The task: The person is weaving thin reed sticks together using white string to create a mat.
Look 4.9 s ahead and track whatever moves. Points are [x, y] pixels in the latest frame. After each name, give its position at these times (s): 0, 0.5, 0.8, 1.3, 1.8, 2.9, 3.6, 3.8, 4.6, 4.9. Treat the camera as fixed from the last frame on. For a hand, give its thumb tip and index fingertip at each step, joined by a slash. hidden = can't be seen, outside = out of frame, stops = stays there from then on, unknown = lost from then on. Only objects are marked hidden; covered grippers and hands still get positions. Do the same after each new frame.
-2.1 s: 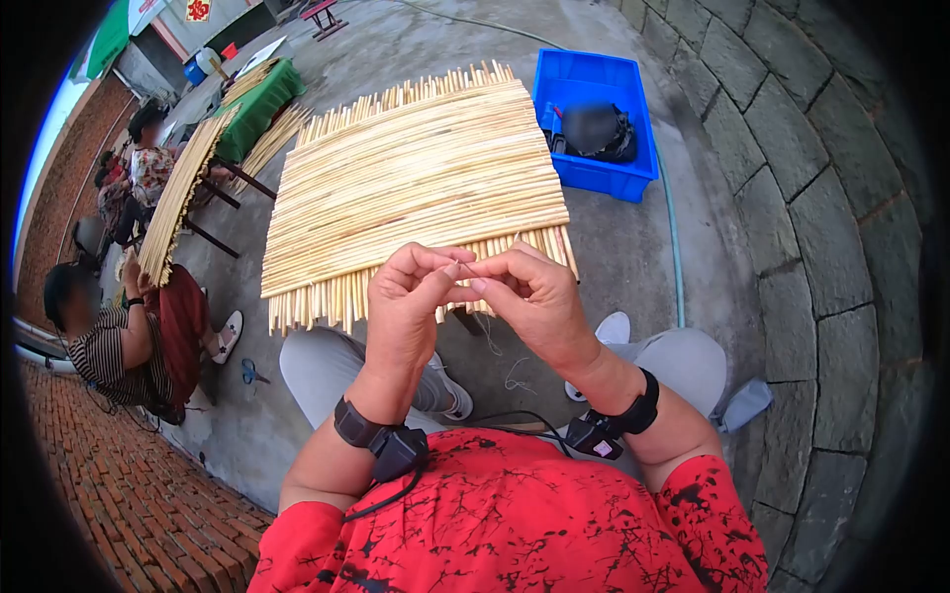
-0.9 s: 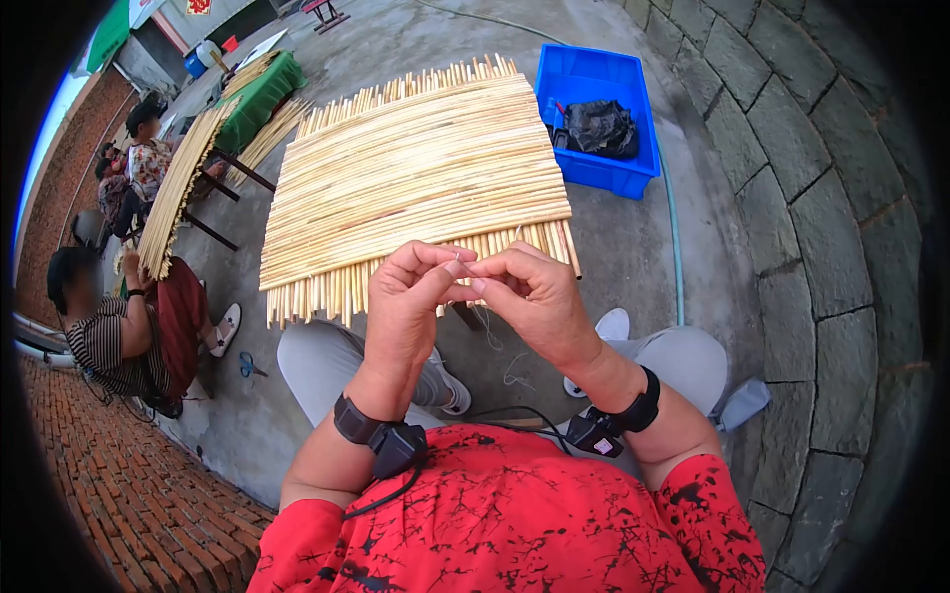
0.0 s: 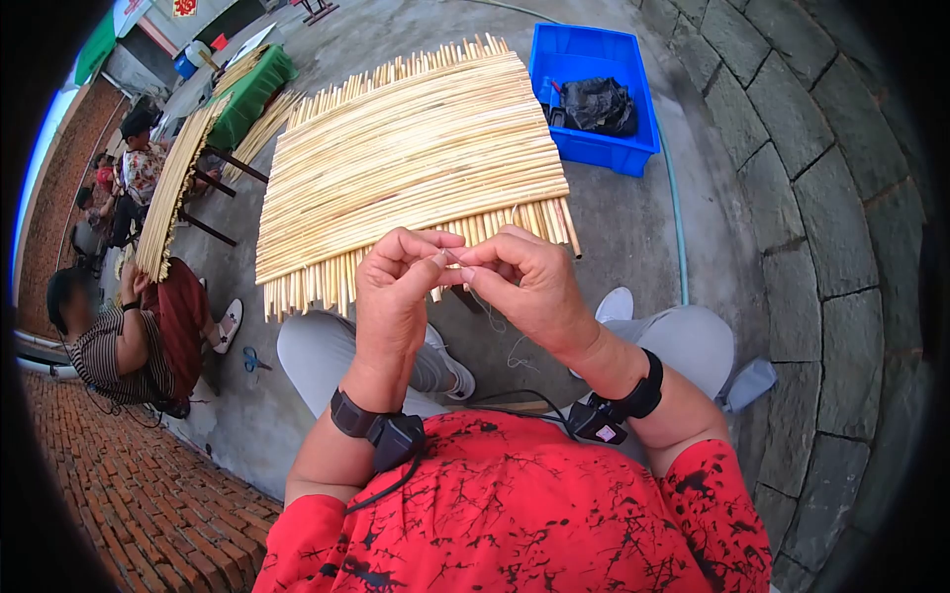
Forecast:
length of white string: [490, 314] [489, 317] [489, 316] [490, 317] [489, 318] [519, 363] [642, 375] [646, 364] [664, 289] [672, 287]
thin sewing needle: [450, 258] [449, 261] [449, 261] [449, 261] [451, 262] [698, 309] [830, 340] [832, 338] hidden hidden
left hand: [441, 255]/[439, 256] [442, 257]/[439, 257] [442, 258]/[440, 257] [442, 258]/[442, 258] [442, 259]/[444, 256] [307, 374]/[318, 366] [458, 366]/[457, 367] [472, 355]/[470, 357] [495, 332]/[497, 331] [496, 336]/[498, 334]
right hand: [475, 271]/[468, 263] [473, 274]/[468, 266] [473, 274]/[469, 267] [471, 276]/[466, 267] [471, 275]/[466, 265] [695, 312]/[695, 317] [836, 358]/[832, 337] [837, 352]/[833, 330] [774, 274]/[770, 275] [770, 259]/[766, 260]

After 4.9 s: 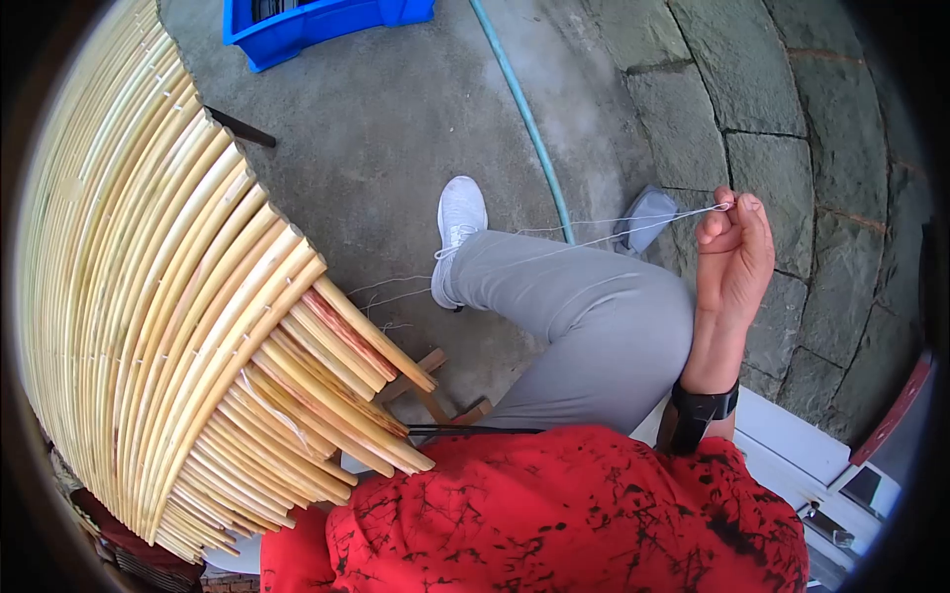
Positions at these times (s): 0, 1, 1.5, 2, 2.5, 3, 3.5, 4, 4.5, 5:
small ball of white string: hidden outside [155, 582] [82, 450] [86, 432] [89, 436] [93, 485] [99, 491] [104, 497] [94, 482]
length of white string: [579, 242] outside outside [560, 552] [591, 510] [538, 412] [578, 482] [551, 421] [520, 393] [527, 378]
thin sewing needle: hidden [911, 345] [906, 281] [859, 311] [847, 303] hidden hidden hidden hidden hidden
left hand: [341, 319]/[341, 313] outside [83, 462]/[81, 464] [81, 463]/[80, 464] [63, 453]/[65, 453] [103, 459]/[99, 463] unknown
right hand: [753, 201]/[744, 199] [912, 348]/[911, 325] [909, 283]/[902, 261] [860, 315]/[855, 295] [847, 304]/[842, 288] [826, 283]/[822, 272] [833, 289]/[827, 279] [824, 286]/[821, 275] [814, 278]/[809, 268] [813, 279]/[809, 270]

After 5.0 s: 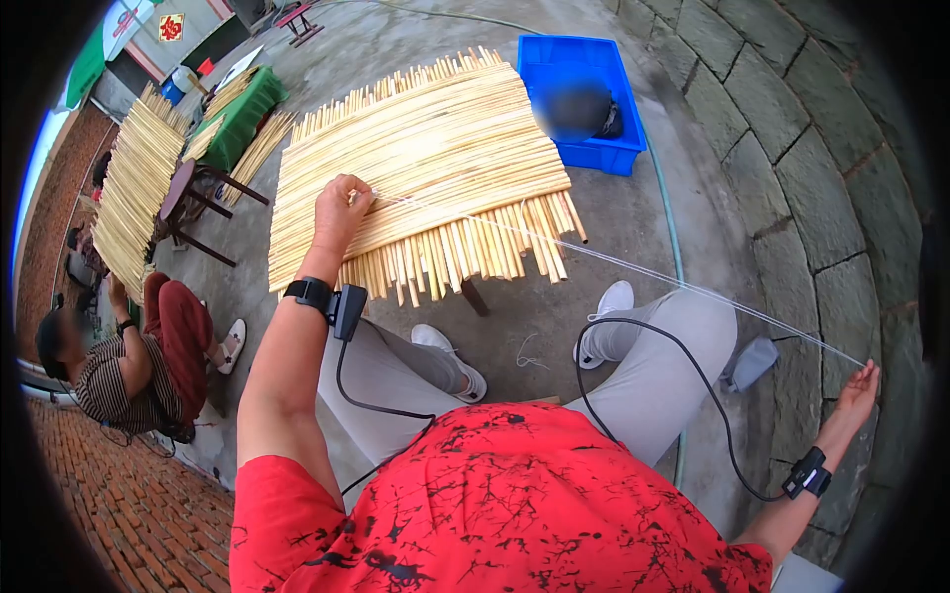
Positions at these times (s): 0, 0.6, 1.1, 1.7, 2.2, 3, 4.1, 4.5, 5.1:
small ball of white string: [356, 196] hidden hidden hidden [412, 170] stops
length of white string: [623, 264] [643, 263] [657, 269] [755, 276] [684, 194] [622, 99] [409, 378] [335, 369] [372, 353]
left hand: [369, 195]/[362, 195] [373, 191]/[372, 184] [371, 194]/[372, 192] [360, 177]/[356, 175] [369, 154]/[369, 156] [208, 77]/[224, 64] [196, 356]/[204, 352] [268, 343]/[274, 341] [363, 320]/[361, 311]
right hand: [874, 369]/[871, 363] [870, 365]/[866, 361] [869, 359]/[868, 353] [905, 358]/[901, 359] unknown

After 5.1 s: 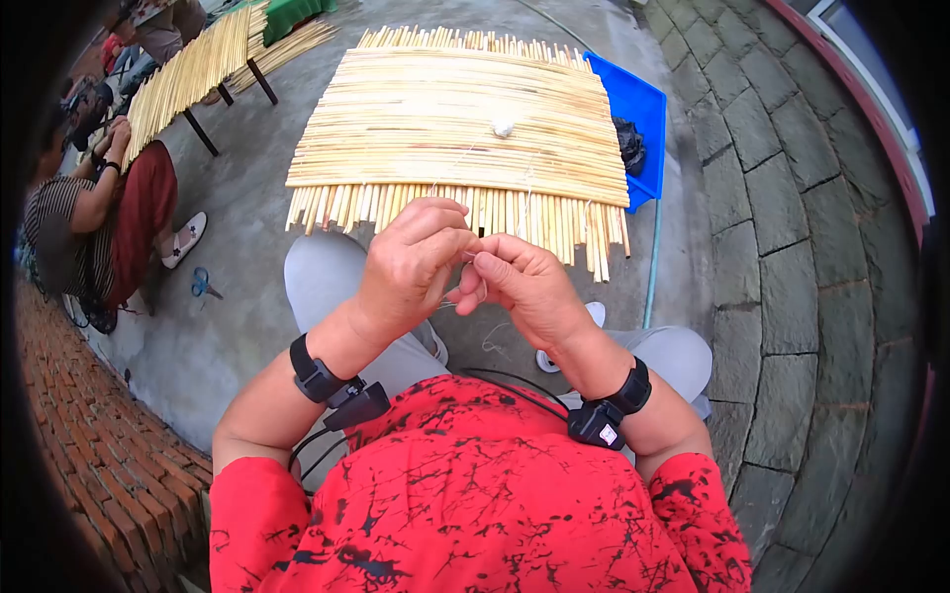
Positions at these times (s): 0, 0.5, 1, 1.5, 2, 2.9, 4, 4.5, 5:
length of white string: [457, 289] [477, 274] [474, 304] [473, 333] [475, 300] [473, 299] [470, 291] [453, 295] [594, 298]
left hand: [458, 250]/[470, 240] [444, 268]/[448, 266] [461, 267]/[478, 275] [430, 251]/[442, 253] [477, 284]/[482, 275] [473, 284]/[479, 277] [391, 221]/[392, 229] [354, 207]/[364, 219] [292, 114]/[321, 128]
right hand: [478, 257]/[463, 255] [512, 268]/[504, 268] [491, 316]/[488, 318] [503, 293]/[497, 291] [493, 281]/[486, 281] [491, 282]/[480, 287] [541, 152]/[544, 156] [532, 158]/[536, 157] [814, 285]/[812, 275]

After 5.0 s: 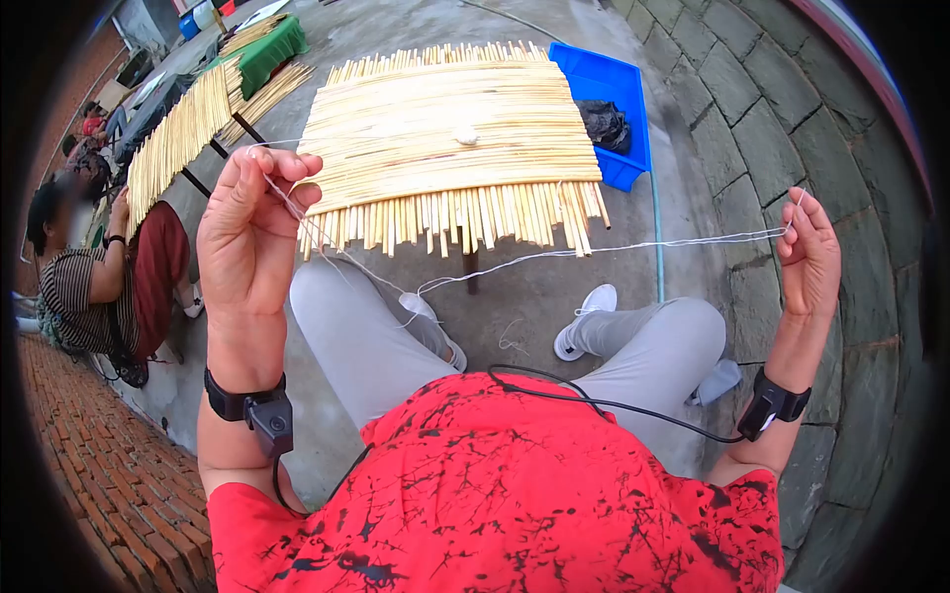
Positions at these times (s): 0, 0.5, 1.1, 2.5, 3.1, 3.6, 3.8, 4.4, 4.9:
length of white string: [527, 258] [648, 218] [624, 211] [434, 204] [360, 220] [356, 233] [367, 264] [345, 288] [407, 253]
left hand: [245, 160]/[268, 165] [274, 65]/[283, 67] [301, 56]/[309, 58] [336, 152]/[340, 161] [357, 192]/[356, 205] [343, 228]/[349, 235] [317, 279]/[321, 281] [285, 330]/[284, 323] [413, 195]/[397, 176]
right hand: [799, 210]/[796, 201] [827, 369]/[823, 368] [800, 363]/[796, 362] [448, 124]/[451, 126] [369, 199]/[364, 194] [375, 192]/[378, 196] [391, 180]/[395, 187] [408, 209]/[415, 216] [432, 205]/[433, 215]

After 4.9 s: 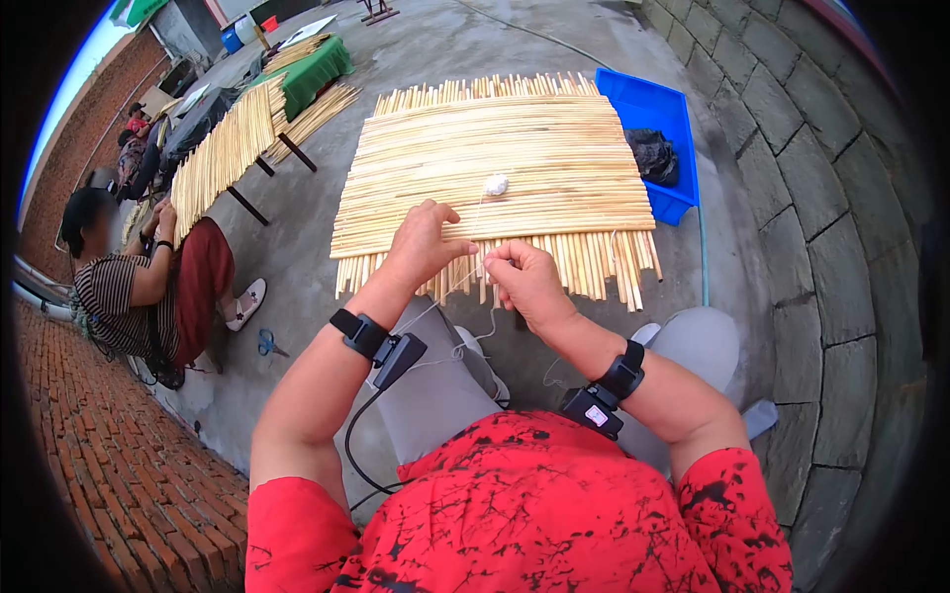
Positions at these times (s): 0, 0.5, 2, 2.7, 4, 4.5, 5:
small ball of white string: [496, 185] [496, 185] [496, 185] [496, 185] [496, 185] [496, 185] [441, 177]
length of white string: [460, 304] [470, 275] [686, 325] [685, 350] [531, 269] [344, 251] [335, 303]
left hand: [466, 243]/[450, 222] [482, 203]/[472, 197] [379, 165]/[379, 167] [387, 142]/[384, 146] [352, 52]/[352, 59] [248, 193]/[250, 201] [164, 279]/[161, 277]
right hand: [487, 259]/[487, 268] [502, 219]/[500, 228] [894, 430]/[894, 423] [859, 467]/[857, 467] outside [482, 160]/[483, 162] [436, 192]/[432, 182]

